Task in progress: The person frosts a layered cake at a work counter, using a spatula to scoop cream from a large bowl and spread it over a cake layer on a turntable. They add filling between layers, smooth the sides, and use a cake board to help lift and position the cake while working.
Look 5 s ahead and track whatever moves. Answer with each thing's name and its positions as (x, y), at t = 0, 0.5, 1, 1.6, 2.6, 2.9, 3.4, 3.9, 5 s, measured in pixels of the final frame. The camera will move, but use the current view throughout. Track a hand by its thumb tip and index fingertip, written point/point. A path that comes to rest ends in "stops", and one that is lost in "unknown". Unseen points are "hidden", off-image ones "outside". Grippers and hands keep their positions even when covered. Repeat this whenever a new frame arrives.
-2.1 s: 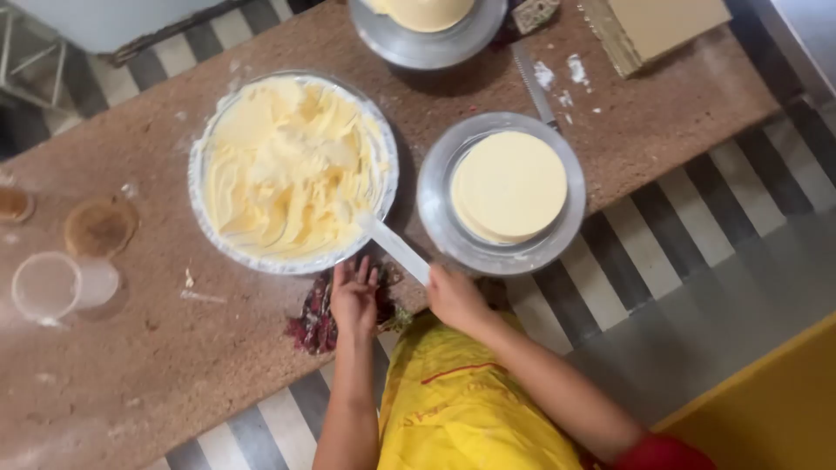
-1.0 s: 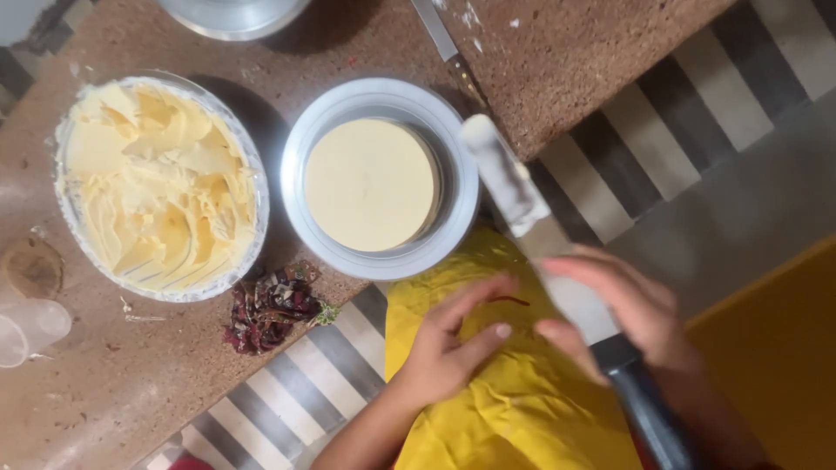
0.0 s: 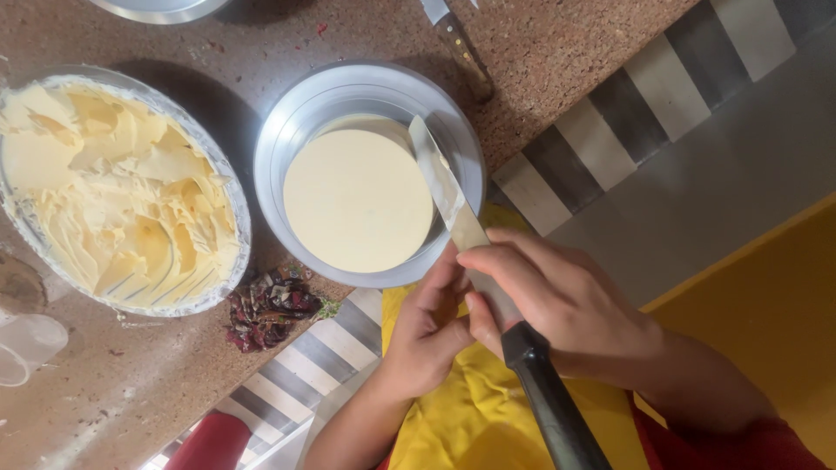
black-handled icing spatula: (496, 294) (495, 291) (667, 223) (313, 261) (652, 283) (536, 315) (509, 285) (502, 277) (497, 271)
silver cake turntable: (370, 175) (368, 175) (350, 188) (366, 196) (366, 196) (377, 171) stops
pale yellow frosted cake: (358, 196) (356, 194) (341, 194) (357, 201) (357, 201) (367, 177) (370, 182) (365, 186) (363, 185)
left hand: (482, 321)/(467, 237) (483, 318)/(471, 237) (298, 249)/(277, 228) (297, 278)/(277, 243) (438, 352)/(445, 346) (502, 327)/(484, 246) (492, 316)/(476, 233) (490, 307)/(471, 230) (494, 300)/(479, 232)
right hand: (474, 302)/(470, 259) (474, 297)/(470, 254) (690, 230)/(685, 222) (321, 274)/(328, 269) (650, 305)/(645, 236) (510, 325)/(514, 277) (490, 294)/(486, 249) (481, 288)/(475, 242) (476, 279)/(472, 238)

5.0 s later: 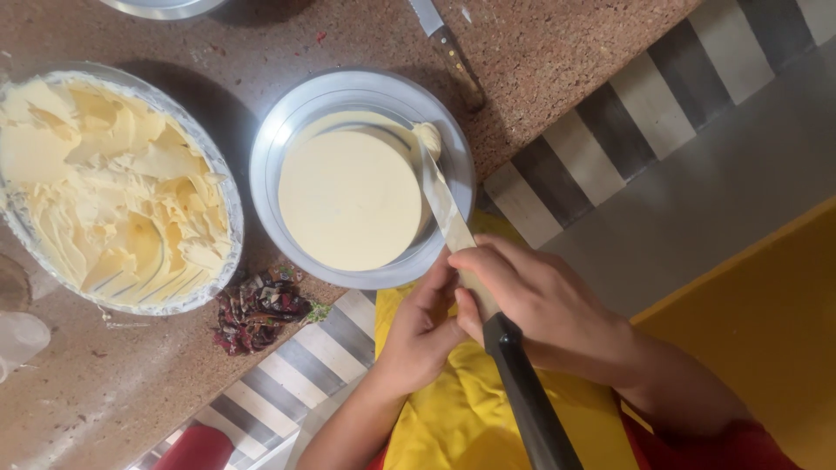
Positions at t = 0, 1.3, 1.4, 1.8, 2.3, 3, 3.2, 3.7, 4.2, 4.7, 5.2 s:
black-handled icing spatula: (481, 290) (317, 275) (365, 305) (515, 275) (509, 261) (275, 245) (325, 285) (636, 290) (535, 305) (527, 295) (535, 298)
silver cake turntable: (362, 180) (365, 197) (365, 197) (372, 183) (371, 179) (364, 175) stops
pale yellow frosted cake: (350, 197) (376, 184) (376, 184) (372, 177) (365, 183) (356, 193) stops
left hand: (478, 317)/(465, 248) (281, 278)/(258, 244) (279, 269)/(260, 242) (282, 185)/(306, 183) (309, 236)/(323, 221) (265, 260)/(231, 230) (255, 243)/(251, 218) (408, 337)/(412, 329) (489, 315)/(490, 272) (489, 317)/(494, 270) (486, 314)/(492, 265)
right hand: (460, 298)/(457, 256) (331, 292)/(339, 284) (367, 318)/(374, 306) (517, 290)/(529, 256) (514, 279)/(517, 247) (312, 267)/(274, 241) (355, 319)/(332, 293) (650, 316)/(647, 268) (516, 312)/(509, 293) (516, 305)/(508, 286) (524, 307)/(513, 288)

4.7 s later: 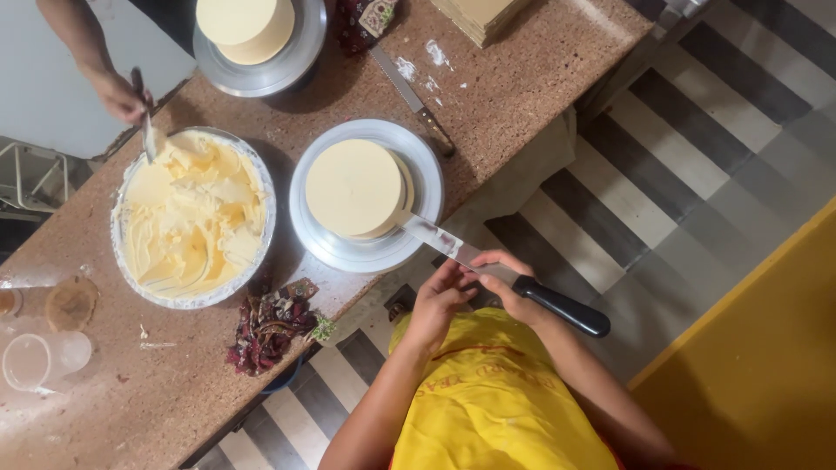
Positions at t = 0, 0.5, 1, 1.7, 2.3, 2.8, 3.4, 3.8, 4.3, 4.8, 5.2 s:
black-handled icing spatula: (494, 270) (499, 269) (677, 176) (661, 117) (635, 35) (623, 153) (491, 191) (501, 192) (534, 182) (550, 207) (458, 216)
square foil-faced cake board: (481, 10) (481, 10) (481, 10) outside (564, 48) (267, 350) (365, 272) (323, 329) (322, 266) (290, 267) (278, 315)
left hand: (464, 295)/(467, 255) (463, 297)/(468, 256) (433, 269)/(433, 279) (451, 21)/(436, 23) (504, 139)/(505, 128) (322, 297)/(337, 276) (351, 294)/(373, 272) (355, 331)/(384, 315) (344, 318)/(353, 294) (328, 303)/(340, 280) (338, 316)/(355, 288)
right hand: (485, 278)/(478, 265) (489, 276)/(480, 262) (670, 198)/(680, 182) (659, 138)/(671, 127) (608, 84)/(622, 63) (625, 167)/(634, 171) (492, 191)/(484, 176) (506, 192)/(496, 181) (550, 190)/(528, 183) (563, 210)/(545, 198) (459, 211)/(452, 216)

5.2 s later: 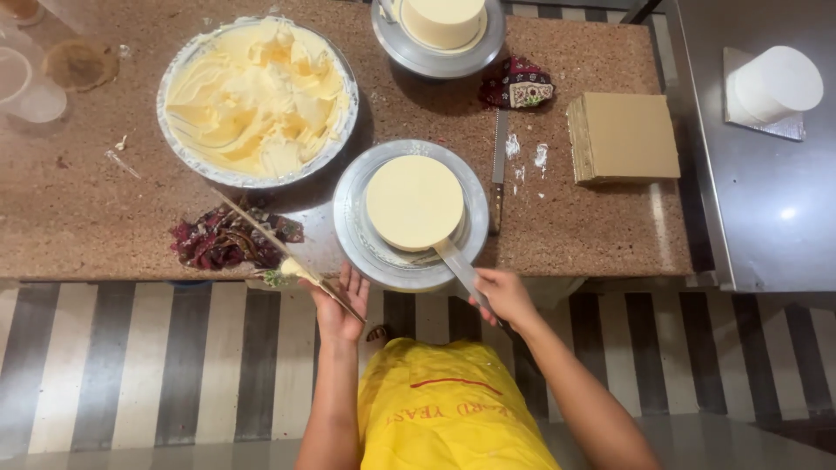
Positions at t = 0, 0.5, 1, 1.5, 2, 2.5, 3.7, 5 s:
black-handled icing spatula: (470, 282) (458, 270) (461, 277) (490, 309) (599, 339) (769, 360) (532, 247) (307, 296)
pale yellow frosted cake: (414, 202) (411, 200) (420, 199) (476, 214) (673, 251) (775, 226) (772, 122) (772, 122)
square foil-faced cake board: (287, 255) (229, 260) (173, 228) (405, 180) (720, 260) (828, 237) (752, 130) (752, 130)
left hand: (300, 282)/(335, 270) (252, 290)/(288, 293) (171, 289)/(188, 269) (341, 198)/(361, 221) (523, 236)/(532, 256) (628, 220)/(625, 235) (363, 250)/(375, 248) (52, 451)/(75, 440)
right hand: (475, 279)/(464, 278) (468, 281)/(459, 272) (471, 288)/(463, 279) (500, 317)/(489, 306) (613, 356)/(601, 343) (767, 344)/(752, 340) (537, 262)/(538, 237) (301, 307)/(299, 302)

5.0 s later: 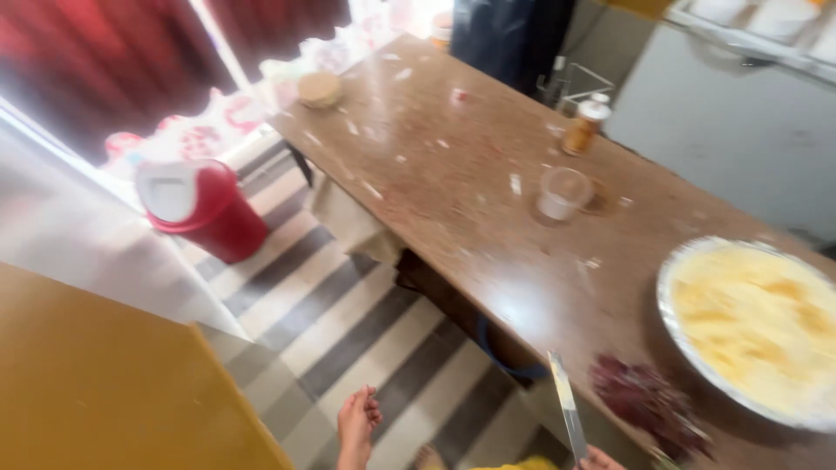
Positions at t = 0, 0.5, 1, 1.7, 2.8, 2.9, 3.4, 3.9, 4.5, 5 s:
black-handled icing spatula: (576, 437) (380, 173) (332, 125) (336, 152) outside outside outside outside outside outside
round golden sponge cake layer: (319, 89) (319, 89) (319, 89) (308, 87) outside outside outside outside outside outside
right hand: (567, 443)/(559, 433) (378, 178)/(380, 166) (338, 136)/(338, 131) (340, 153)/(338, 154) outside outside outside outside outside outside

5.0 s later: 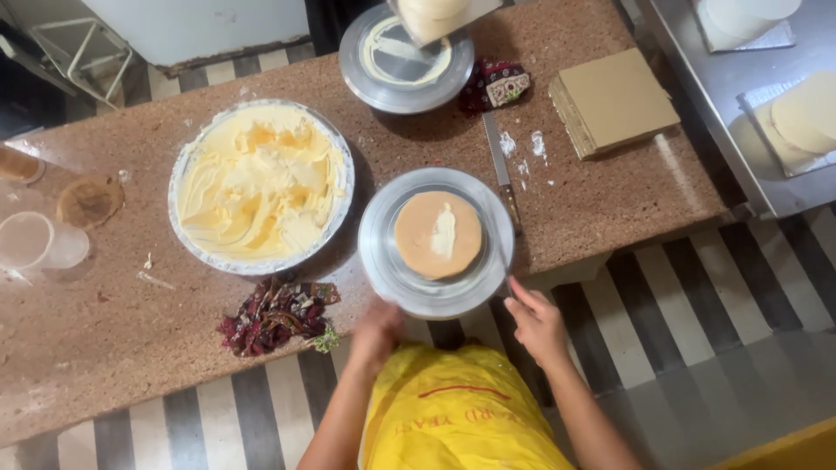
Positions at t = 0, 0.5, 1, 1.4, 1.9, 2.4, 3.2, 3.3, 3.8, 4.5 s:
black-handled icing spatula: (507, 272) (528, 292) (518, 316) (570, 344) (530, 359) (528, 345) (388, 310) (401, 264) (356, 238) (505, 275)
crumpled maroon patterned cloth: (278, 316) (278, 316) (278, 316) (278, 316) (278, 316) (283, 305) (284, 304) (271, 300) (274, 307) (274, 307)
left hand: (398, 299)/(409, 297) (359, 274)/(378, 270) (370, 282)/(387, 278) (354, 243)/(367, 249) (361, 313)/(374, 316) (301, 304)/(284, 313) (291, 293)/(295, 288) (299, 292)/(286, 282) (324, 269)/(311, 250) (387, 272)/(380, 252)
right hand: (504, 301)/(505, 279) (528, 311)/(527, 291) (530, 324)/(522, 312) (582, 363)/(576, 350) (540, 365)/(534, 349) (541, 348)/(531, 336) (392, 308)/(384, 306) (419, 266)/(399, 261) (354, 237)/(354, 243) (516, 305)/(516, 280)

